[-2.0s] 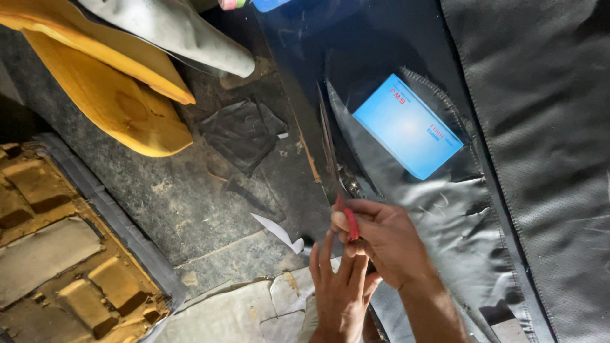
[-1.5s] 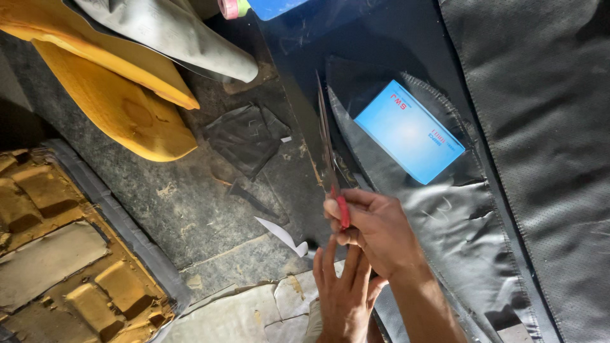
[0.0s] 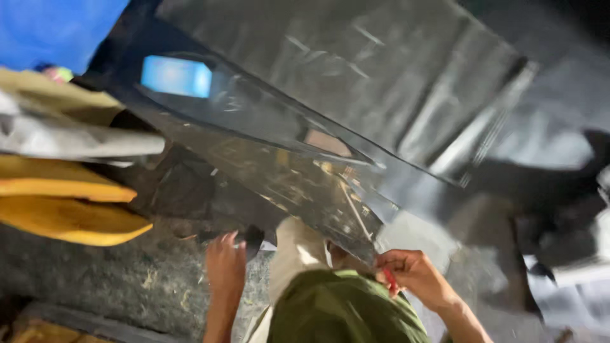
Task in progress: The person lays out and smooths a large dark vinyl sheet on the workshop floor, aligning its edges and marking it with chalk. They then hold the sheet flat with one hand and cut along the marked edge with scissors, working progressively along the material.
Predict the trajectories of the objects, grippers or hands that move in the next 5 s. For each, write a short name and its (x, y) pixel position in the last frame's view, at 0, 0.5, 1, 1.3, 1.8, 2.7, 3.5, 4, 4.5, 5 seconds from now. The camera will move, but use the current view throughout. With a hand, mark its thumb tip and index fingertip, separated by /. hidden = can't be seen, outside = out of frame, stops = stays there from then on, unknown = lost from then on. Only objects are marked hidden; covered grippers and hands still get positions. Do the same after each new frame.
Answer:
red-handled scissors: (376, 252) (406, 249) (402, 227) (400, 230) (409, 218) (433, 211) (437, 198) stops
left hand: (244, 246)/(233, 234) (352, 185)/(358, 174) (358, 176)/(369, 166) (361, 177)/(368, 169) (370, 179)/(376, 164) (365, 184)/(374, 174) (362, 194)/(375, 178) (365, 197)/(382, 174) stops
right hand: (381, 274)/(374, 265) (411, 277)/(404, 271) (409, 252)/(401, 251) (409, 258)/(400, 257) (430, 243)/(414, 238) (447, 225)/(439, 222) (459, 214)/(450, 209) stops

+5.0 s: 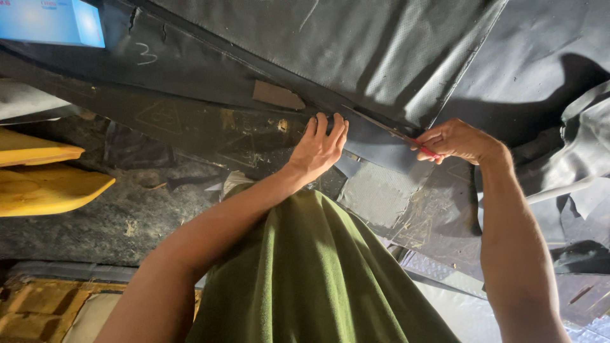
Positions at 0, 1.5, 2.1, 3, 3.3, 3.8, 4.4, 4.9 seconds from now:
red-handled scissors: (400, 134) (369, 118) (358, 113) (343, 106) (339, 103) (332, 100) (314, 89) (304, 82)
left hand: (329, 146)/(344, 120) (331, 143)/(342, 120) (334, 143)/(339, 120) (337, 144)/(336, 124) (340, 144)/(337, 124) (340, 146)/(337, 126) stops
right hand: (419, 152)/(413, 145) (388, 137)/(382, 130) (377, 129)/(372, 124) (362, 121)/(358, 117) (360, 119)/(356, 115) (351, 116)/(349, 113) (338, 109)/(336, 104) (328, 101)/(325, 97)

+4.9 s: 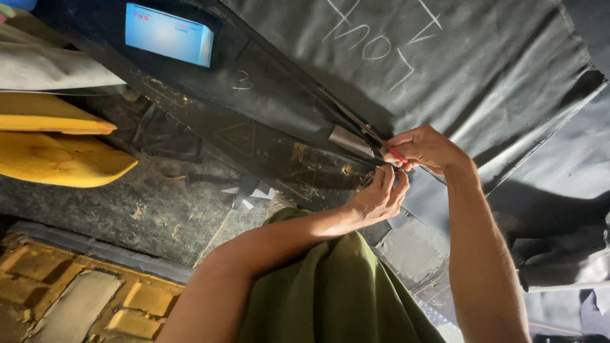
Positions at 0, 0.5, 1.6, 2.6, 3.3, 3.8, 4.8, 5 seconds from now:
red-handled scissors: (370, 131) (363, 122) (332, 97) (323, 88) (317, 84) (311, 77) (298, 65) (294, 60)
left hand: (391, 197)/(387, 180) (388, 198)/(384, 181) (390, 191)/(388, 174) (270, 85)/(257, 54) (269, 86)/(258, 55) (272, 87)/(259, 56) stops
right hand: (390, 155)/(386, 149) (385, 146)/(381, 139) (352, 118)/(348, 115) (343, 111)/(339, 105) (337, 106)/(335, 104) (330, 100)/(328, 96) (317, 87)/(317, 84) (313, 85)/(314, 81)

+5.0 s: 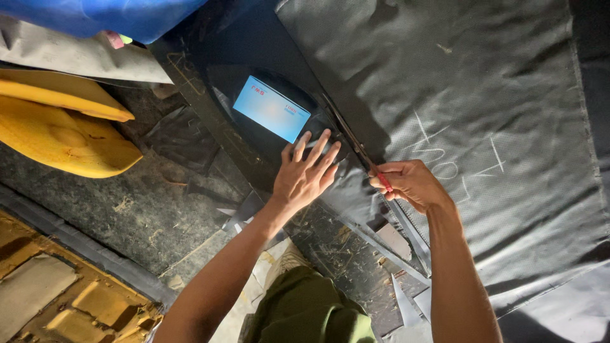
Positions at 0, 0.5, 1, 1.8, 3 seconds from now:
red-handled scissors: (361, 151) (360, 147) (360, 148) (359, 145) (361, 129)
left hand: (336, 171)/(337, 145) (338, 172)/(337, 146) (331, 164)/(326, 155) (313, 116)/(299, 91) (313, 114)/(300, 91)
right hand: (375, 182)/(372, 173) (373, 178)/(371, 170) (372, 174)/(369, 169) (372, 177)/(370, 171) (380, 154)/(377, 153)

